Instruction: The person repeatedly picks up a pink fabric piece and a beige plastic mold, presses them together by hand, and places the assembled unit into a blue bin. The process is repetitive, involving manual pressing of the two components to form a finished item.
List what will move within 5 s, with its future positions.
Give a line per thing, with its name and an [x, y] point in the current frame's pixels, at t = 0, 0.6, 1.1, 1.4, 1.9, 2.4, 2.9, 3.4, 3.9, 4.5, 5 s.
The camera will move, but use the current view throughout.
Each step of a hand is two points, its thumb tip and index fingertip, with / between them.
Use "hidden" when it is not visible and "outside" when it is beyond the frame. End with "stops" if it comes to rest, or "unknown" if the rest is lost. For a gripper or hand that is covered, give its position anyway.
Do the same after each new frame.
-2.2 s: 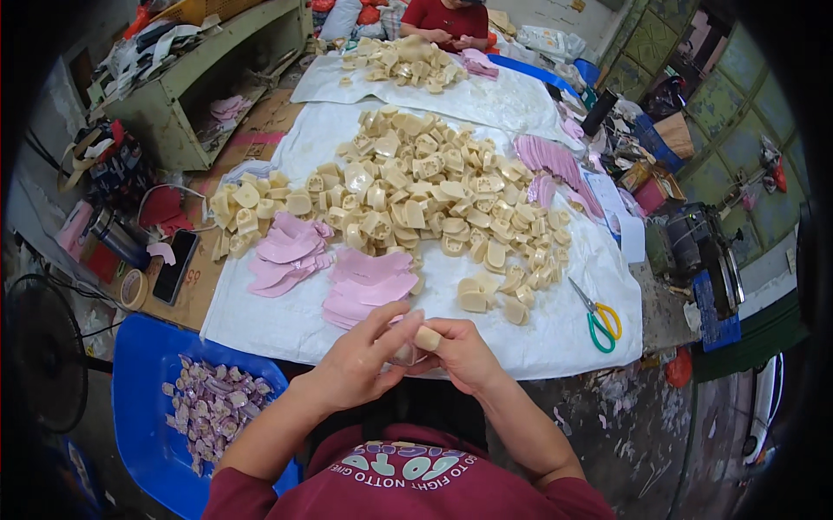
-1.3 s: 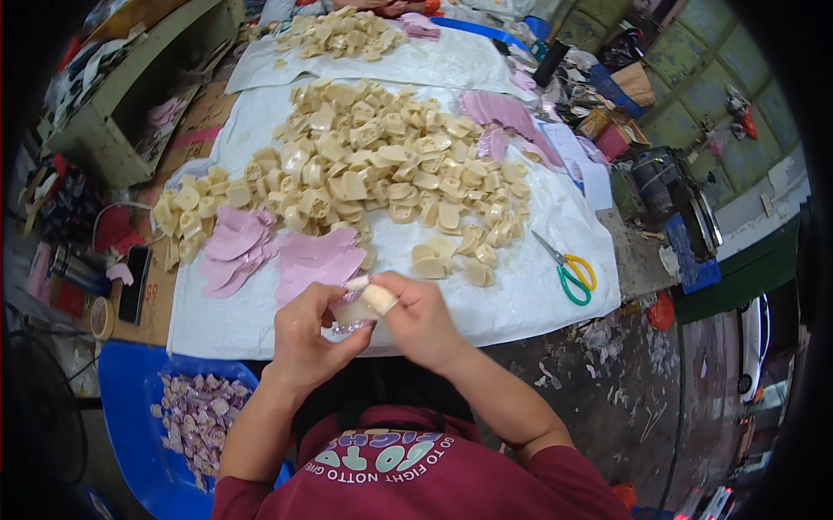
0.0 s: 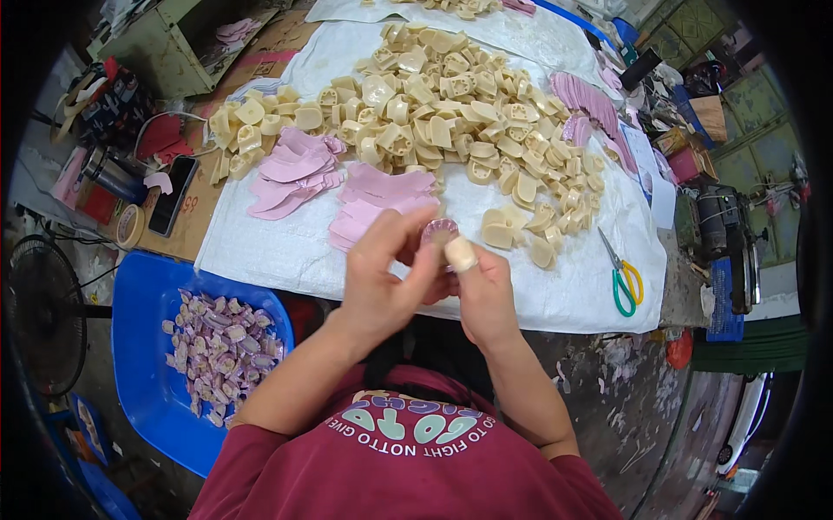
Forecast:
pink-wrapped beige plastic mold: [439, 239] [378, 276] hidden hidden hidden hidden hidden hidden hidden hidden hidden
pink fabric piece: hidden [368, 231] [368, 231] [381, 221] [408, 217] [500, 175] [519, 171] [453, 171] [397, 213] [379, 231] [399, 229]
beige plastic mold: [497, 237] [497, 237] [497, 237] [497, 237] [497, 237] [488, 230] [480, 215] [448, 229] [428, 266] [440, 264] [434, 250]
beige plastic mold: [495, 220] [495, 220] [495, 220] [495, 220] [495, 220] [483, 211] [521, 183] hidden hidden hidden hidden
left hand: [435, 247]/[436, 207] [358, 238]/[383, 239] [216, 295]/[198, 277] [388, 263]/[389, 233] [360, 223]/[378, 212] [472, 164]/[484, 171] [470, 152]/[493, 162] [409, 169]/[432, 153] [372, 192]/[404, 188] [390, 220]/[427, 206] [401, 234]/[422, 236]
right hand: [458, 245]/[428, 260] [388, 259]/[367, 291] [403, 227]/[406, 216] [425, 212]/[426, 201] [435, 261]/[443, 240] [492, 244]/[502, 217] [523, 194]/[536, 178] [449, 245]/[452, 227] [437, 275]/[456, 251] [457, 275]/[468, 256] [463, 271]/[462, 247]

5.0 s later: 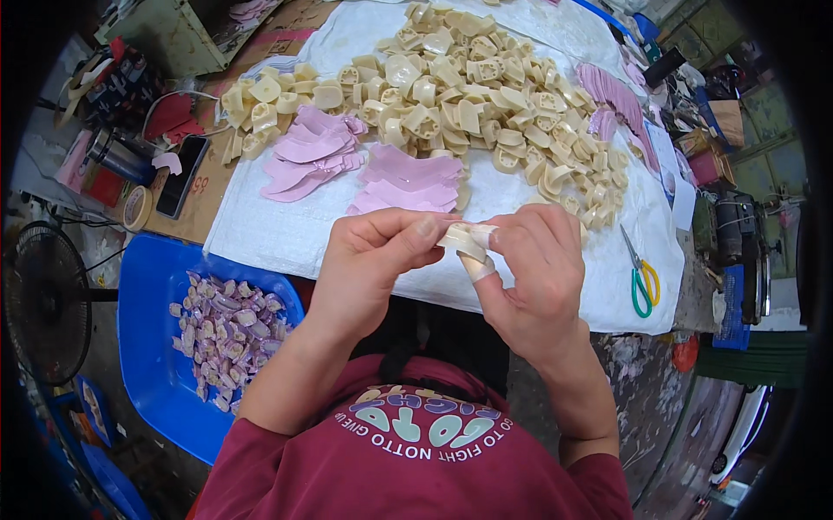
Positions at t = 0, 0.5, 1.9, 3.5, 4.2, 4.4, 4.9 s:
pink fabric piece: [442, 220] [447, 255] [500, 247] [467, 244] [486, 194] [499, 210] [466, 212]
beige plastic mold: [463, 240] [465, 255] [474, 267] hidden [493, 204] [509, 223] [463, 227]
left hand: [429, 222]/[450, 225] [446, 241]/[453, 246] [460, 288]/[463, 272] [466, 253]/[467, 249] [438, 214]/[457, 205] [418, 207]/[444, 199] [437, 191]/[464, 168]
right hand: [492, 264]/[494, 239] [497, 267]/[494, 255] [507, 261]/[502, 219] [483, 251]/[487, 237] [515, 214]/[513, 201] [529, 233]/[533, 218] [489, 224]/[477, 184]

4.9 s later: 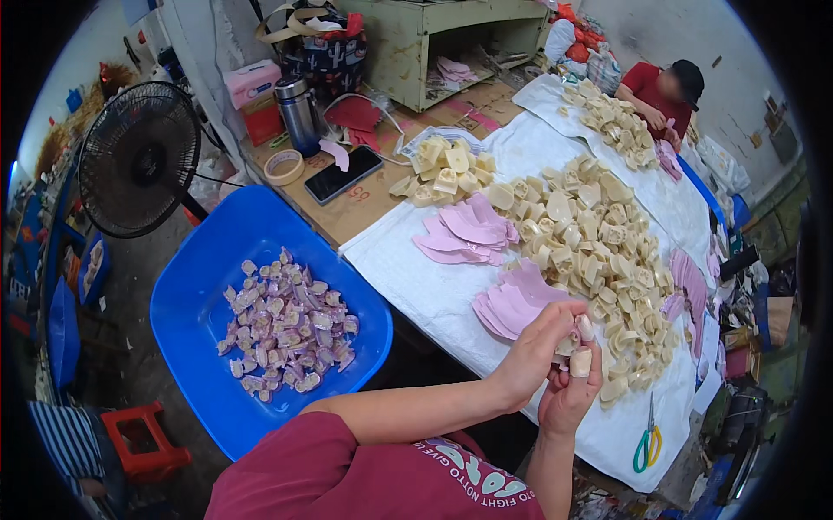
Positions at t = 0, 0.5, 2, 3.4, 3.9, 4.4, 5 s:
pink fabric piece: [570, 337] [556, 321] hidden [556, 362] [558, 331] [562, 324] [529, 365]
beige plastic mold: [566, 346] hidden hidden [563, 353] [557, 342] [553, 334] [532, 365]
left hand: [568, 316]/[583, 307] [561, 317]/[571, 296] [524, 388]/[583, 370] [558, 365]/[561, 339] [559, 356]/[552, 327] [552, 324]/[557, 292] [544, 331]/[556, 315]
right hand: [582, 350]/[583, 321] [563, 345]/[558, 320] [565, 373]/[550, 371] [588, 349]/[581, 329] [581, 341]/[574, 317] [565, 369]/[564, 348] [541, 365]/[509, 377]

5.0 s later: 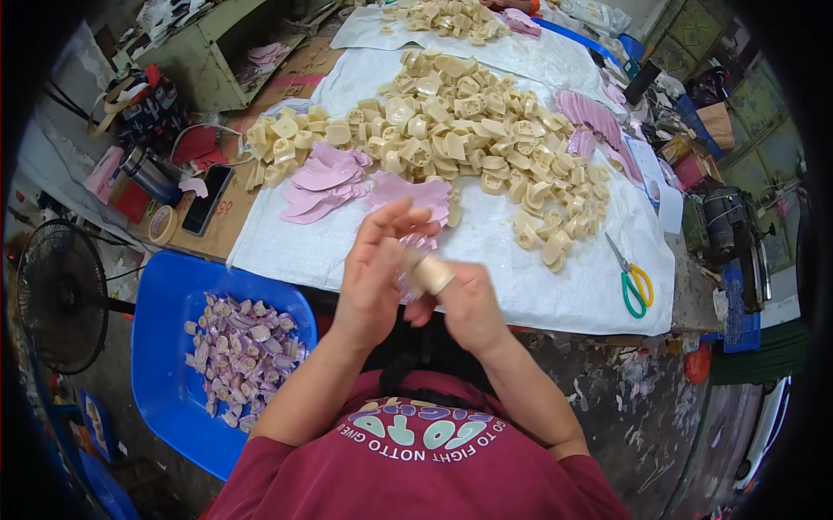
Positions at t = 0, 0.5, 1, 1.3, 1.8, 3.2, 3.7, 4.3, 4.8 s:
pink fabric piece: hidden [398, 248] [398, 248] [396, 244] [395, 247] [409, 226] [416, 224] [523, 202] [423, 251]
pink fabric piece: hidden hidden hidden hidden hidden [388, 213] [386, 216] [405, 230] [404, 211]
left hand: [396, 225]/[411, 204] [231, 276]/[240, 288] [257, 283]/[246, 271] [381, 267]/[385, 249] [396, 272]/[398, 258] [417, 229]/[426, 232] [412, 228]/[419, 242] [376, 226]/[374, 245] [396, 228]/[416, 227]
right hand: [426, 261]/[406, 288] [385, 326]/[384, 314] [413, 239]/[414, 228] [418, 237]/[418, 230] [418, 240]/[417, 233] [436, 214]/[413, 213] [435, 216]/[412, 221] [535, 191]/[516, 182] [464, 254]/[467, 224]

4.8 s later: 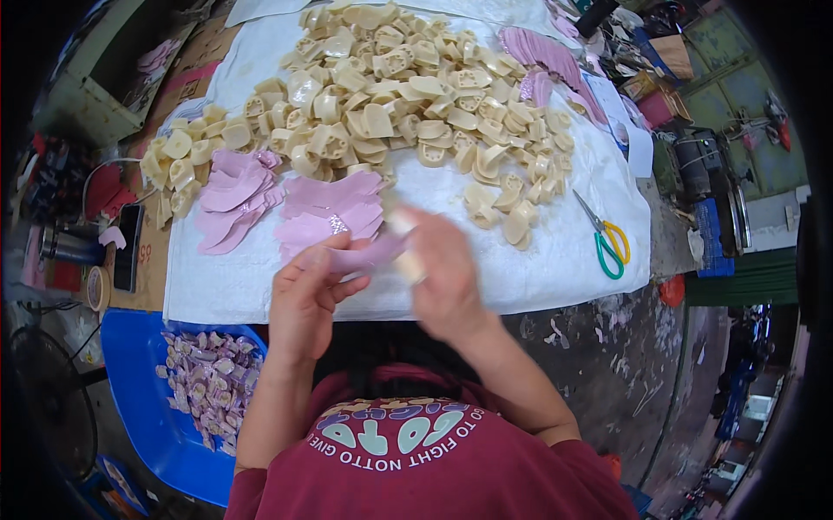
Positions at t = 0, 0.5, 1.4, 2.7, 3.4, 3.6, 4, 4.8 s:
pink fabric piece: [362, 256] [360, 245] [350, 254] [362, 270] [365, 279] [365, 272] [364, 255] [400, 275]
beige plastic mold: [485, 214] [470, 226] [429, 269] [381, 271] [390, 285] [382, 284] [386, 269] [378, 288]
left hand: [319, 253]/[345, 239] [320, 237]/[348, 224] [315, 246]/[343, 231] [354, 271]/[377, 262] [355, 274]/[373, 262] [361, 269]/[371, 264] [364, 282]/[361, 268] [372, 308]/[376, 297]
right hand: [409, 262]/[406, 226] [480, 242]/[475, 219] [440, 283]/[437, 254] [410, 290]/[408, 272] [395, 285]/[399, 269] [381, 280]/[388, 271] [381, 279]/[390, 255] [413, 287]/[392, 266]

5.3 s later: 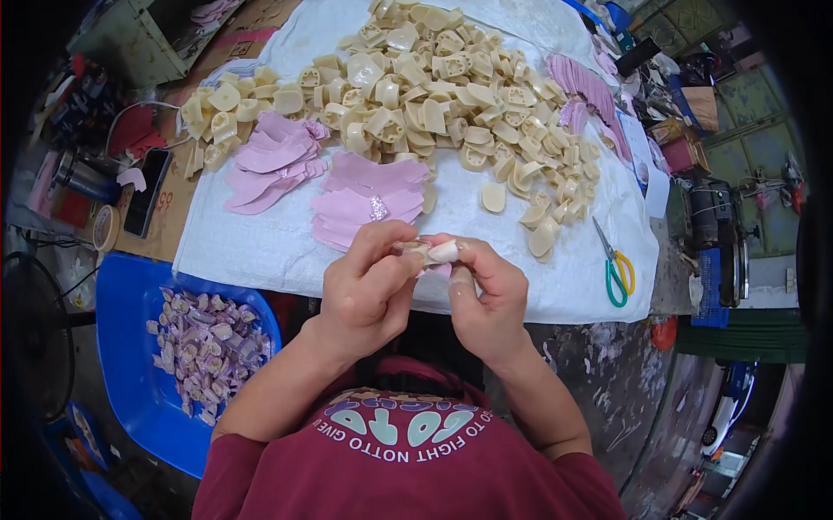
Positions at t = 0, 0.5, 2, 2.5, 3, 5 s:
pink fabric piece: [437, 266] [431, 249] hidden [403, 241] hidden hidden
beige plastic mold: [419, 253] [426, 257] hidden [416, 254] [432, 276] hidden
left hand: [409, 265]/[418, 259] [418, 260]/[416, 256] [385, 217]/[382, 181] [401, 256]/[395, 186] [409, 286]/[451, 229] [211, 311]/[181, 285]
right hand: [455, 269]/[435, 245] [448, 262]/[450, 251] [394, 258]/[387, 219] [420, 277]/[407, 225] [446, 247]/[426, 253] [382, 226]/[385, 205]

